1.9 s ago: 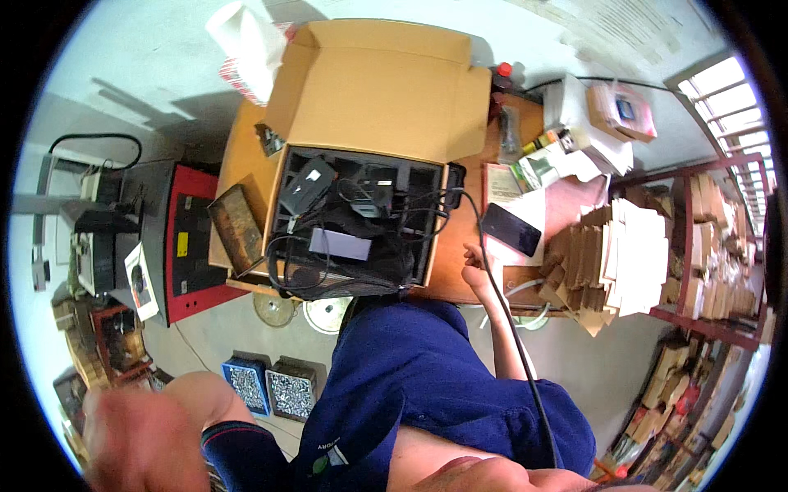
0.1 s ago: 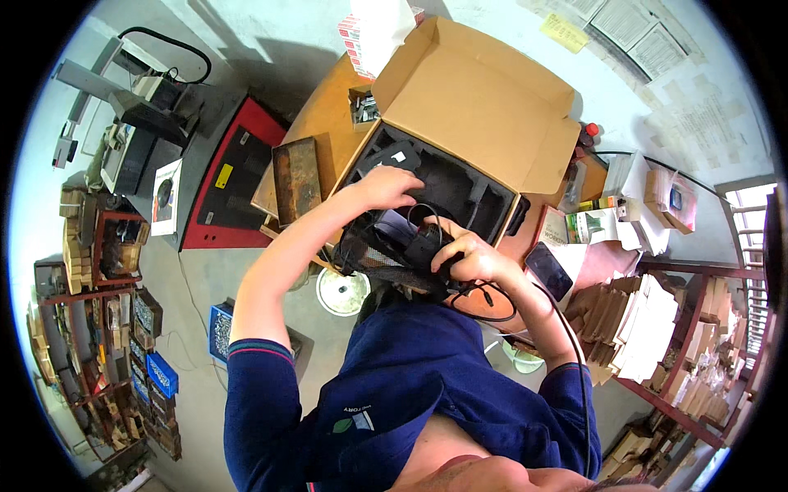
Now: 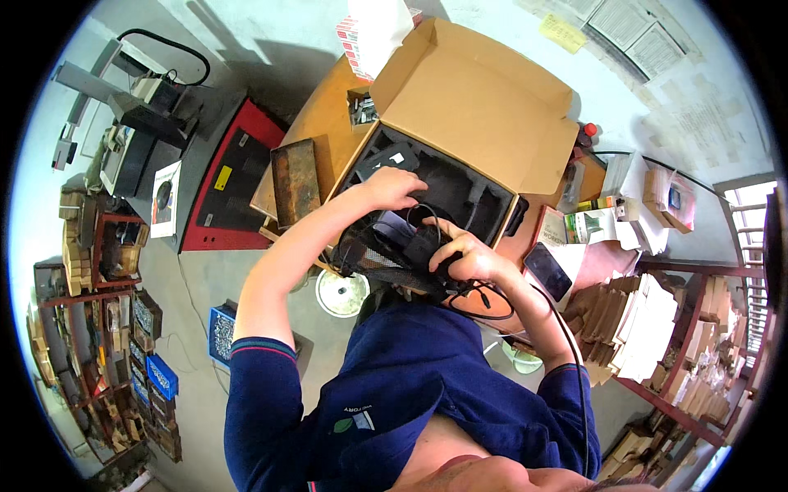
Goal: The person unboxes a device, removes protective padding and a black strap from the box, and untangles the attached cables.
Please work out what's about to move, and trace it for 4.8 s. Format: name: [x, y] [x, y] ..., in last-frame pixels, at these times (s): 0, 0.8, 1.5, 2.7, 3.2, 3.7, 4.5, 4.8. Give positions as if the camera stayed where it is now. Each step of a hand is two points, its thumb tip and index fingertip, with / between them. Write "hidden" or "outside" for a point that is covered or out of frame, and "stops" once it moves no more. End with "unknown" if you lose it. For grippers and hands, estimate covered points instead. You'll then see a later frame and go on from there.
black device with fan vent and cables: [425, 248] [416, 232] [410, 223] [420, 225] stops
black zippered mesh pouch with strap: [388, 261] [393, 248] [391, 246] [408, 245] [410, 254] [410, 254] [404, 257] [402, 255]
long thick black cable: [542, 293] [539, 281] [536, 283] [527, 322] [527, 322] [522, 336] [519, 345] [508, 342]
left hand: [413, 209]/[422, 191] [421, 200]/[423, 196] [419, 190]/[417, 188] [421, 197]/[427, 192] [441, 255]/[452, 248] [421, 292]/[414, 279] [442, 316]/[462, 305] [441, 316]/[459, 309]
right hand: [457, 271]/[434, 266] [447, 252]/[429, 246] [436, 243]/[418, 237] [444, 294]/[434, 271] [456, 301]/[464, 279] [476, 294]/[467, 268] [463, 291]/[448, 269] [449, 301]/[457, 290]

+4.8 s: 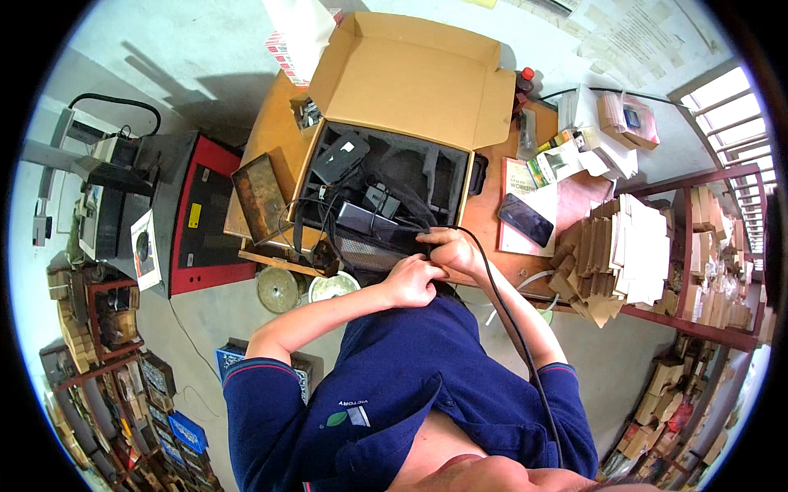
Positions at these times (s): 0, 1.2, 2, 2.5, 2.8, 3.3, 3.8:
silver-gray power bank: [367, 224] [359, 218] [351, 213] [364, 218] stops
long thick black cable: [495, 285] [508, 277] [511, 282] [511, 280] [494, 287] stops
left hand: [430, 288]/[446, 277] [427, 231]/[435, 223] [415, 217]/[404, 215] [436, 239]/[437, 232] [422, 246]/[421, 232] [419, 253]/[415, 243] [412, 258]/[409, 253]
right hand: [433, 271]/[438, 258] [467, 255]/[437, 228] [459, 267]/[443, 232] [441, 264]/[439, 231] [443, 265]/[436, 222] [450, 268]/[434, 234] [444, 282]/[439, 274]

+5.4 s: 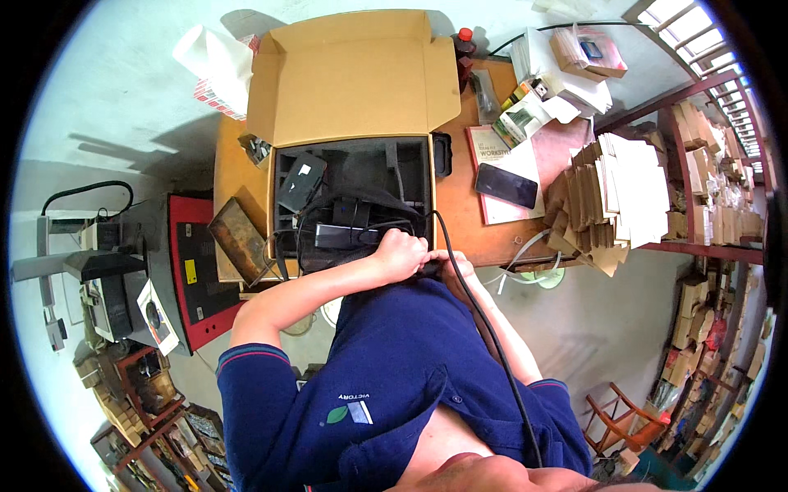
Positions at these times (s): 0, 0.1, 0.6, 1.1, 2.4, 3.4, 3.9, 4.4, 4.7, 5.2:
black zippered mesh pouch with strap: [363, 244] [363, 242] [381, 234] [385, 236] [360, 239] [379, 237] [376, 236] [385, 237] [378, 240] [384, 244]
long thick black cable: [465, 285] [472, 289] [431, 291] [404, 302] [395, 281] [351, 288] [337, 283] [338, 292] [352, 315] [381, 325]
left hand: [425, 261]/[415, 256] [419, 248]/[411, 246] [400, 221]/[391, 224] [399, 222]/[392, 230] [407, 213]/[404, 222] [361, 228]/[360, 226] [350, 226]/[350, 225] [363, 243]/[362, 237] [373, 272]/[371, 267] [388, 280]/[386, 272]
right hand: [437, 271]/[424, 263] [434, 271]/[424, 266] [438, 279]/[437, 275] [452, 274]/[450, 272] [428, 256]/[419, 241] [430, 263]/[414, 245] [439, 269]/[428, 249] [430, 267]/[418, 246] [424, 254]/[406, 239] [394, 235]/[397, 224]

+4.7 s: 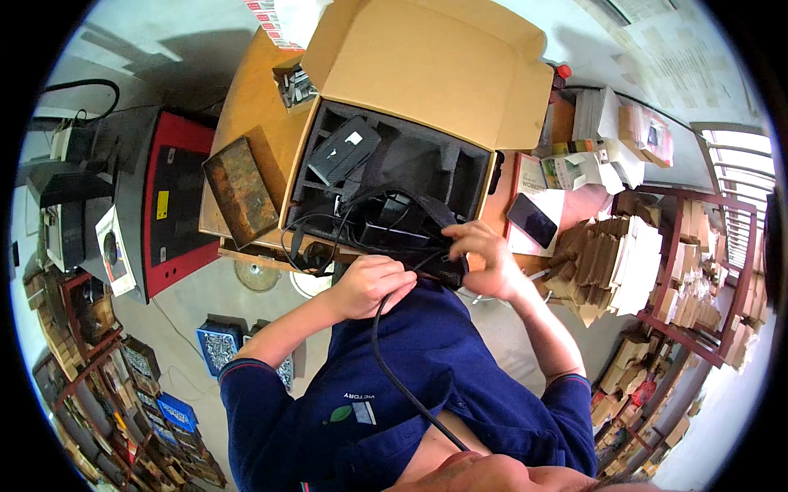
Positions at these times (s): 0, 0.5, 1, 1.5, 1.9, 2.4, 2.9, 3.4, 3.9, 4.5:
black device with fan vent and cables: [396, 213] [401, 212] [397, 210] [393, 219] [380, 199] [382, 141] [408, 109] [396, 163] [403, 197] [376, 199]
black zippered mesh pouch with strap: [416, 246] [413, 247] [418, 251] [416, 252] [410, 258] [408, 246] [411, 267] stops
long thick black cable: [376, 322] [398, 332] [404, 304] [404, 304] [464, 307] [491, 294] [499, 295] [489, 289] [473, 312] [473, 312]
left hand: [410, 283]/[413, 279] [420, 293]/[423, 287] [389, 254]/[386, 239] [382, 268]/[380, 259] [369, 256]/[368, 240] [386, 266]/[381, 249] [331, 239]/[328, 228] [382, 218]/[367, 170] [413, 214]/[408, 166] [357, 183]/[360, 171]
right hand: [465, 278]/[451, 257] [428, 242]/[432, 231] [419, 215]/[407, 217] [420, 228]/[405, 229] [428, 228]/[399, 218] [419, 180]/[383, 165] [449, 132]/[417, 93] [437, 169]/[412, 122] [425, 196]/[397, 160] [464, 234]/[449, 213]

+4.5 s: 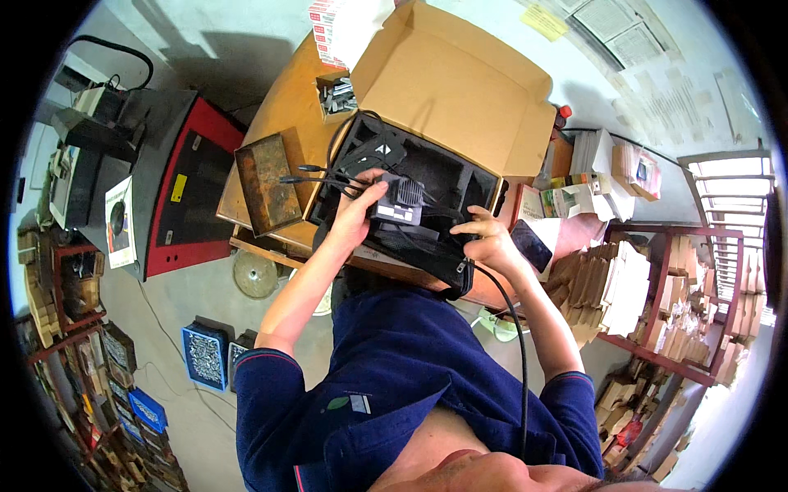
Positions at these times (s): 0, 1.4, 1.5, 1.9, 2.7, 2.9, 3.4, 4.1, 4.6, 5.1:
black device with fan vent and cables: [399, 200] [416, 221] [417, 221] [411, 221] [421, 228] [427, 238] [421, 227] [447, 194] [436, 197] [455, 186]
long thick black cable: [511, 307] [526, 311] [534, 308] [537, 269] [511, 246] [509, 246] [499, 277] [498, 316] stops
left hand: [383, 185]/[385, 177] [398, 204]/[406, 195] [397, 204]/[406, 194] [388, 204]/[403, 193] [407, 211]/[418, 199] [417, 220]/[434, 205] [405, 205]/[422, 191] [434, 176]/[431, 168] [427, 176]/[430, 173] [415, 216]/[435, 203]
right hand: [470, 245]/[458, 226] [474, 276]/[452, 274] [476, 264]/[452, 264] [518, 196]/[496, 191] [513, 161]/[492, 147] [484, 172]/[467, 168] [475, 223]/[469, 230] [477, 255]/[469, 236] [465, 214]/[434, 212] [490, 191]/[459, 182]

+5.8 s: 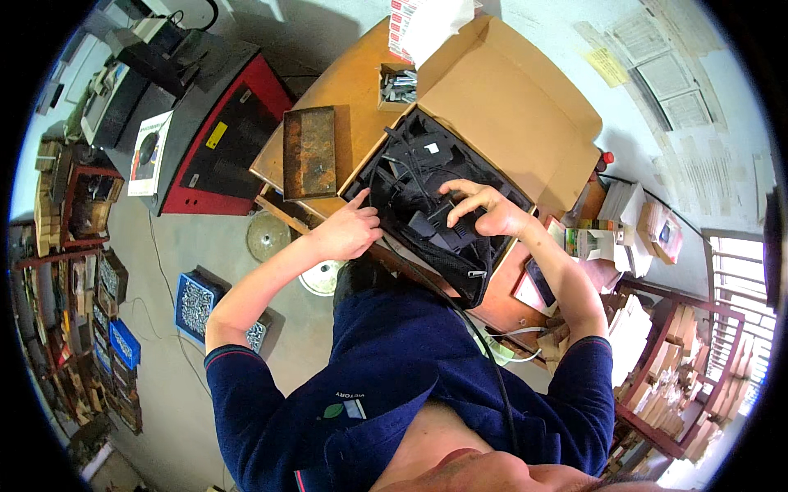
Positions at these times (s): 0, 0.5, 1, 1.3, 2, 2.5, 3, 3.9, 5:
black device with fan vent and cables: [453, 223] [454, 221] [454, 220] [453, 208] [423, 188] [435, 191] [443, 184] [443, 231] [456, 228]
black zippered mesh pouch with strap: [448, 258] [448, 258] [448, 258] [448, 258] [448, 258] [453, 256] [451, 252] [454, 256] [465, 254]
long thick black cable: [449, 301] [470, 324] stops
left hand: [368, 241]/[377, 236] [418, 204]/[422, 207] [430, 202]/[434, 202] [422, 197]/[428, 193] [405, 182]/[418, 178] [418, 184]/[424, 187] [426, 173]/[429, 176] [425, 224]/[437, 228] [448, 211]/[446, 226]
right hand: [484, 232]/[454, 224] [489, 244]/[460, 238] [484, 249]/[458, 241] [480, 236]/[455, 229] [468, 220]/[451, 202] [474, 250]/[467, 221] [484, 264]/[479, 246] [490, 247]/[474, 222] [517, 244]/[508, 228]

